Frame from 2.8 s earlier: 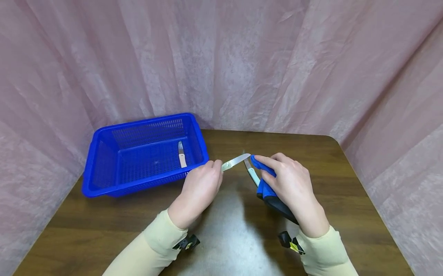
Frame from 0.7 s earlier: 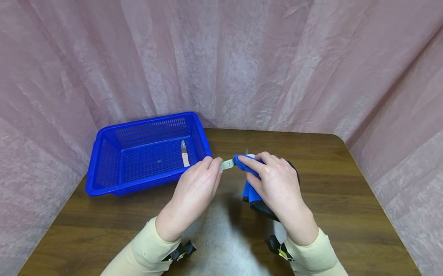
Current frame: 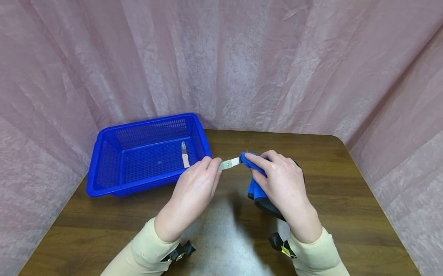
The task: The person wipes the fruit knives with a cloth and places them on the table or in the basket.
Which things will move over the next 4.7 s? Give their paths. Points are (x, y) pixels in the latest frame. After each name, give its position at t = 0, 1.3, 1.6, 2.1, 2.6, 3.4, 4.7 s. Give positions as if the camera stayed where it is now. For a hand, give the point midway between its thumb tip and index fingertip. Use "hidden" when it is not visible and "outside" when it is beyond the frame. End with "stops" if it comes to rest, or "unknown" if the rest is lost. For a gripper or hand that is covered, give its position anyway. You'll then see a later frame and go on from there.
blue and black cloth: (258, 190) (266, 187) (268, 187) (265, 187) (253, 194) (251, 196) (263, 189)
right hand: (246, 162) (257, 158) (259, 157) (257, 157) (240, 166) (239, 167) (253, 160)

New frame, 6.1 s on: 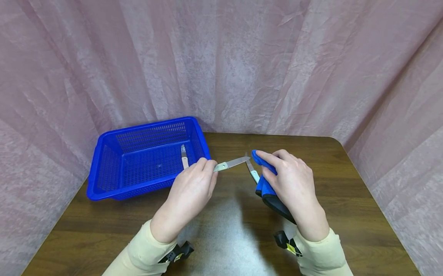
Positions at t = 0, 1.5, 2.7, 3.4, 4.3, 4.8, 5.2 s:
blue and black cloth: (267, 188) (264, 189) (250, 198) (249, 198) (256, 194) (260, 192) (262, 190)
left hand: (213, 169) (212, 172) (220, 175) stops
right hand: (259, 158) (256, 159) (237, 171) (236, 171) (245, 166) (248, 163) (252, 162)

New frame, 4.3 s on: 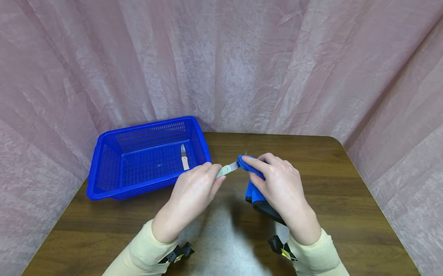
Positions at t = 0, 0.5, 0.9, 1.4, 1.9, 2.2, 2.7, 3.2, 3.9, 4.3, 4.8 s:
blue and black cloth: (255, 193) (259, 191) (261, 189) (264, 188) (264, 188) (254, 193) (250, 197) (252, 196) (259, 191) (262, 189) (266, 188)
right hand: (245, 165) (248, 162) (251, 161) (256, 159) (257, 158) (245, 163) (237, 169) (239, 168) (248, 163) (252, 161) (260, 159)

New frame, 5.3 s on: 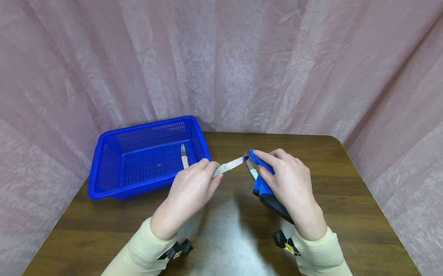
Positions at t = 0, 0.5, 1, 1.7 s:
pale green-handled fruit knife: (223, 168) (213, 164) (202, 159) (190, 157)
left hand: (217, 172) (204, 171) (195, 165) (182, 160)
right hand: (256, 157) (253, 159) (249, 161) (247, 161)

